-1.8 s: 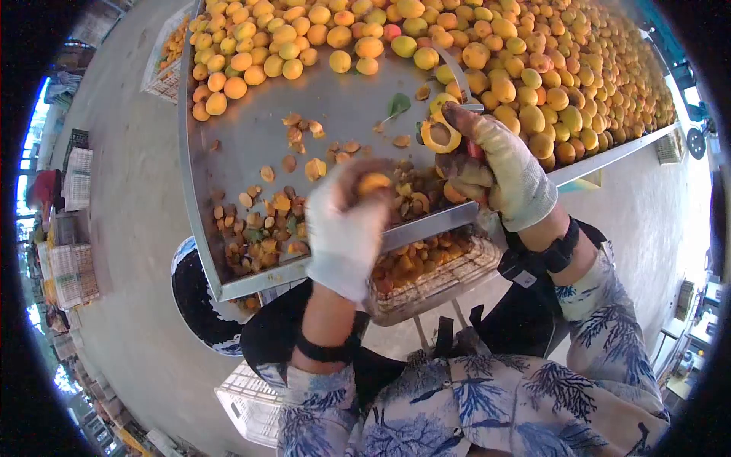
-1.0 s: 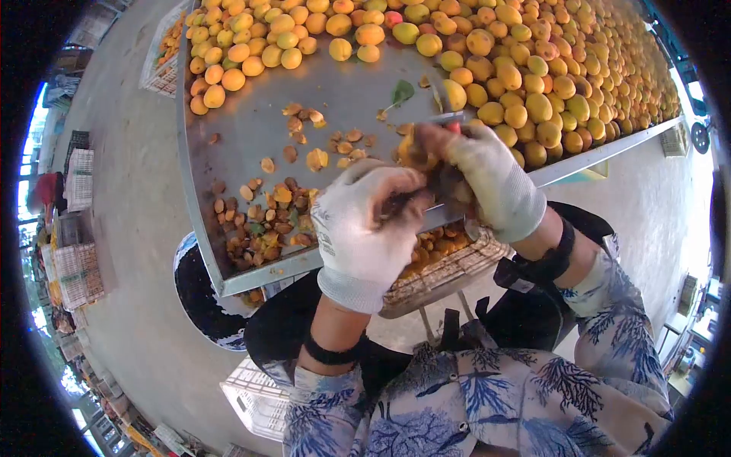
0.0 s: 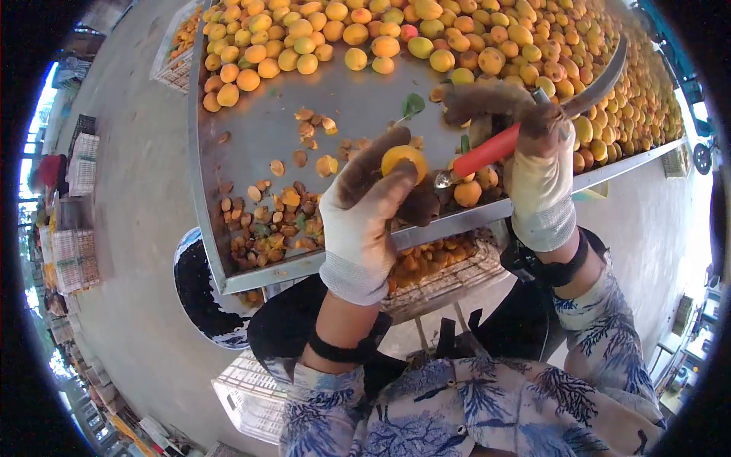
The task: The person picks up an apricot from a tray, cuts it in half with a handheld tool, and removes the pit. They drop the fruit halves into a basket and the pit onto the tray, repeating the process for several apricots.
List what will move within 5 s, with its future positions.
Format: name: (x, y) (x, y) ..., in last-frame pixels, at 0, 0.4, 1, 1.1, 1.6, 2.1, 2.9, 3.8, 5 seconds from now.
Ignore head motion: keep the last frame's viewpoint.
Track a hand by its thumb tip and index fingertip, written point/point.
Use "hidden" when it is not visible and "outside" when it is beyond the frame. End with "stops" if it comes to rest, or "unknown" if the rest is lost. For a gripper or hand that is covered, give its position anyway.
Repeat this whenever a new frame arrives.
curved knife with red handle: (528, 126) (539, 153) (514, 130) (501, 121) (512, 102) (478, 154) (465, 167) (461, 181) (431, 155)
split apricot: (403, 165) (401, 162) (396, 166) (404, 164) (407, 196) hidden hidden hidden hidden
yellow-orange apricot: hidden (457, 170) (457, 170) (457, 170) (457, 170) (458, 165) (398, 168) (405, 177) (399, 151)
left hand: (418, 177)/(400, 138) (416, 179)/(400, 143) (407, 179)/(391, 145) (407, 179)/(390, 150) (399, 178)/(417, 183) (438, 211)/(434, 177) (410, 195)/(390, 141) (409, 191)/(412, 147) (419, 163)/(412, 140)
right hand: (567, 101)/(457, 100) (547, 169)/(469, 120) (464, 128)/(456, 122) (493, 93)/(465, 95) (493, 82)/(475, 76) (464, 172)/(482, 164) (474, 171)/(477, 170) (460, 198)/(451, 176) (427, 179)/(423, 174)

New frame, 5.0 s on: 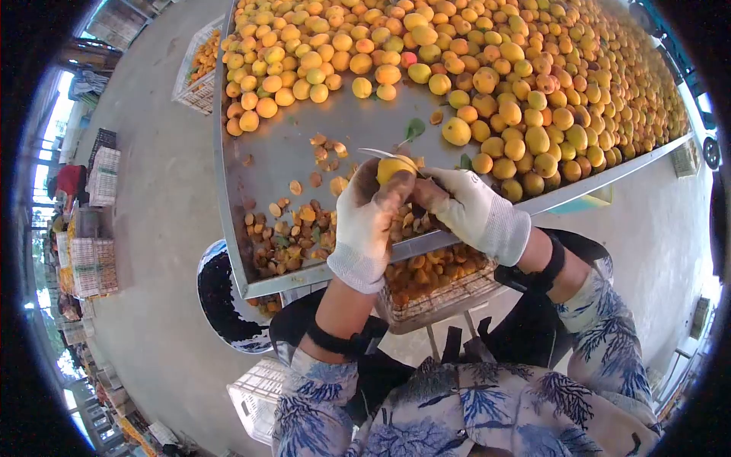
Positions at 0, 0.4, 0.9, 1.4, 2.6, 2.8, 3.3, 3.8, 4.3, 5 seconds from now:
curved knife with red handle: (420, 174) (406, 182) (385, 185) (389, 190) (376, 177) (386, 169) (384, 191) (373, 183) (380, 190) (416, 181)
yellow-orange apricot: (395, 171) (377, 169) (365, 181) (362, 177) (348, 181) (349, 176) (351, 178) (355, 180) (365, 185) (374, 191)
left hand: (408, 181)/(404, 162) (378, 168)/(390, 163) (380, 180)/(380, 173) (348, 165)/(375, 166) (374, 173)/(382, 162) (380, 165)/(373, 155) (340, 165)/(368, 161) (359, 171)/(378, 168) (367, 187)/(383, 175) (384, 191)/(386, 163)
right hand: (416, 194)/(416, 190) (402, 199)/(404, 180) (379, 202)/(376, 218) (382, 208)/(386, 189) (373, 209)/(369, 206) (389, 199)/(377, 181) (373, 202)/(376, 185) (359, 199)/(362, 221) (371, 209)/(387, 235) (407, 209)/(384, 178)

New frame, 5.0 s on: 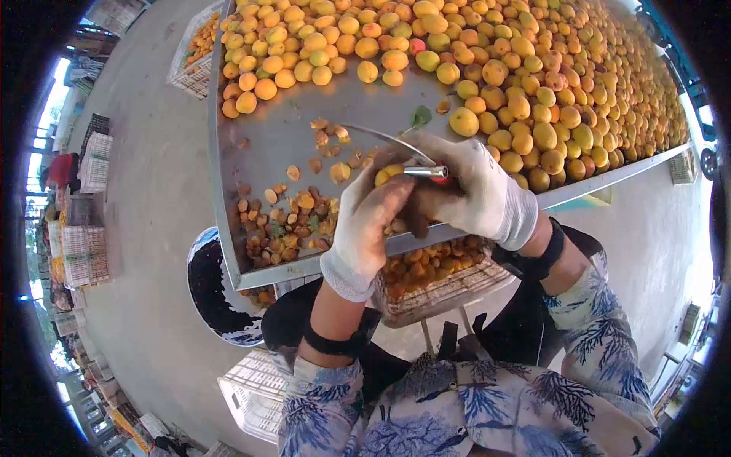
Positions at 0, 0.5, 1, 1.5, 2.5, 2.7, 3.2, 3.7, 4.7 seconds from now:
curved knife with red handle: (432, 169) (455, 123) (427, 144) (422, 177) (382, 194) (377, 198) (436, 131) (431, 153) (440, 158)
yellow-orange apricot: (391, 177) (418, 161) (392, 173) (355, 161) (354, 173) (355, 179) (352, 170) (398, 194) (413, 190)
left hand: (397, 178)/(398, 149) (412, 190)/(429, 163) (407, 171)/(387, 139) (318, 161)/(363, 133) (328, 156)/(366, 149) (336, 163)/(369, 155) (352, 163)/(356, 140) (419, 201)/(410, 160) (415, 202)/(405, 163)
right hand: (421, 198)/(396, 164) (437, 142)/(424, 138) (411, 161)/(407, 143) (406, 189)/(414, 189) (361, 213)/(364, 201) (357, 211)/(360, 242) (428, 165)/(426, 194) (416, 173)/(409, 192) (424, 195)/(411, 188)

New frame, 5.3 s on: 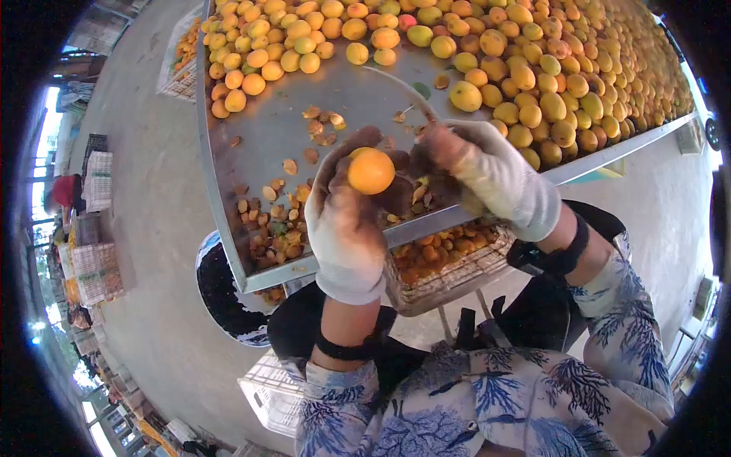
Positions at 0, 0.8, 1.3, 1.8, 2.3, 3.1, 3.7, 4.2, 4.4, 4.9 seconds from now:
curved knife with red handle: (434, 122) (411, 182) (400, 182) (389, 177) (438, 114) (477, 145) (567, 86) (536, 80) (527, 65) (467, 68)
yellow-orange apricot: (370, 170) (361, 174) (356, 163) (355, 168) (415, 160) (421, 168) (438, 169) (420, 162) (417, 163) hidden
left hand: (347, 171)/(365, 135) (335, 168)/(363, 143) (310, 140)/(372, 132) (320, 156)/(368, 130) (415, 181)/(418, 127) (436, 177)/(424, 143) (444, 182)/(437, 139) (441, 178)/(422, 135) (434, 177)/(413, 130) (395, 153)/(403, 141)
right hand: (423, 146)/(408, 160) (399, 200)/(416, 207) (380, 190)/(383, 175) (394, 163)/(404, 225) (414, 154)/(424, 139) (458, 180)/(450, 148) (549, 46)/(538, 119) (511, 41)/(496, 123) (517, 34)/(505, 101) (414, 68)/(434, 114)

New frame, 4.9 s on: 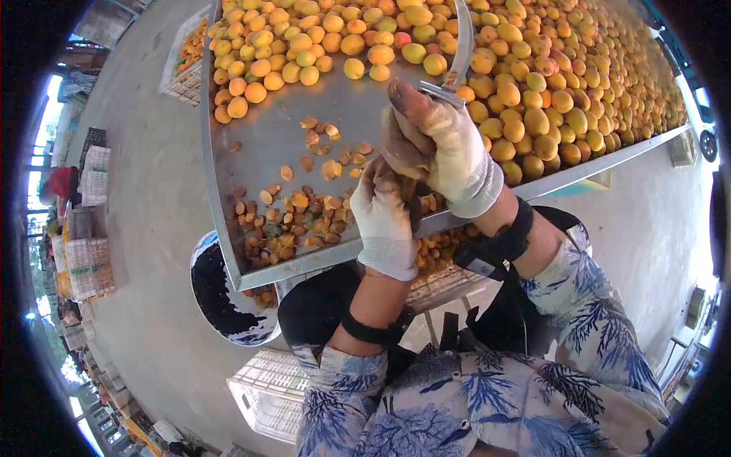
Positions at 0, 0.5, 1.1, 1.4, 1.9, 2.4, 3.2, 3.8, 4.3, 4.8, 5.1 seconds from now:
curved knife with red handle: (445, 91) (442, 84) (453, 82) (379, 176) (365, 209) (467, 153) (443, 143) (502, 112) (475, 108) (454, 107) (418, 165)
small orange apricot: (463, 188) (463, 188) (463, 188) (463, 188) (463, 188) (463, 188) (404, 163) (203, 262) hidden hidden hidden
yellow apricot: hidden hidden hidden hidden hidden hidden hidden (505, 152) (484, 143) (425, 120) (372, 170)
left hand: (382, 164)/(391, 153) (377, 156)/(390, 148) (382, 172)/(386, 159) (342, 168)/(355, 156) (334, 182)/(350, 168) (425, 203)/(435, 193) (410, 191)/(388, 150) (162, 300)/(158, 272) (370, 192)/(377, 163) (386, 169)/(377, 137) (397, 188)/(373, 137)
right hand: (399, 92)/(416, 131) (426, 70)/(428, 110) (426, 72)/(404, 103) (377, 181)/(382, 170) (369, 201)/(373, 180) (469, 170)/(475, 156) (421, 175)/(421, 153) (490, 120)/(501, 95) (478, 121)/(482, 108) (440, 134)/(440, 108) (402, 187)/(389, 144)

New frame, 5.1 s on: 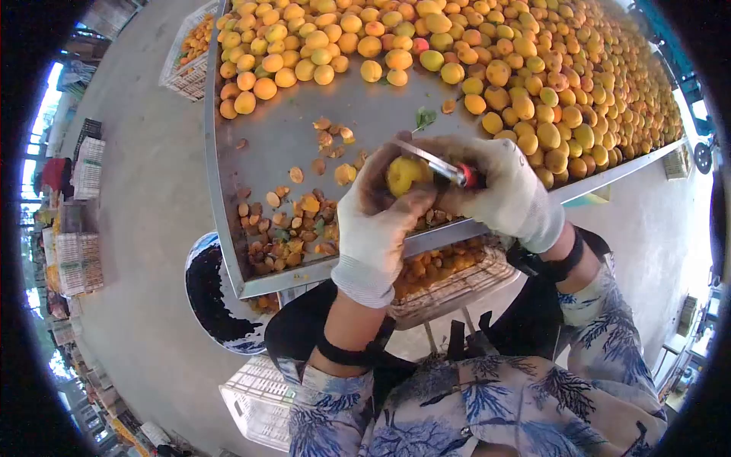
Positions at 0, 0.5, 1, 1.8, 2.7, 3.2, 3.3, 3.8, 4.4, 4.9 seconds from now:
curved knife with red handle: (455, 174) (468, 192) (472, 200) (446, 195) (411, 183) (405, 184) (408, 187) (415, 190) (429, 192) (423, 197)
yellow apricot: (408, 176) (410, 201) (417, 205) (422, 189) (395, 169) (393, 173) (393, 175) (389, 174) (406, 173) (378, 164)
left hand: (431, 197)/(404, 142) (423, 236)/(410, 146) (422, 229)/(427, 164) (414, 183)/(400, 120) (384, 154)/(400, 139) (384, 150)/(406, 143) (384, 155)/(405, 143) (411, 160)/(396, 143) (423, 172)/(415, 143) (347, 157)/(389, 142)
right hand: (437, 195)/(425, 150) (464, 211)/(453, 185) (467, 217)/(470, 208) (453, 223)/(449, 193) (406, 207)/(410, 186) (415, 209)/(416, 161) (406, 209)/(402, 173) (410, 212)/(406, 186) (408, 225)/(394, 218) (407, 214)/(405, 206)

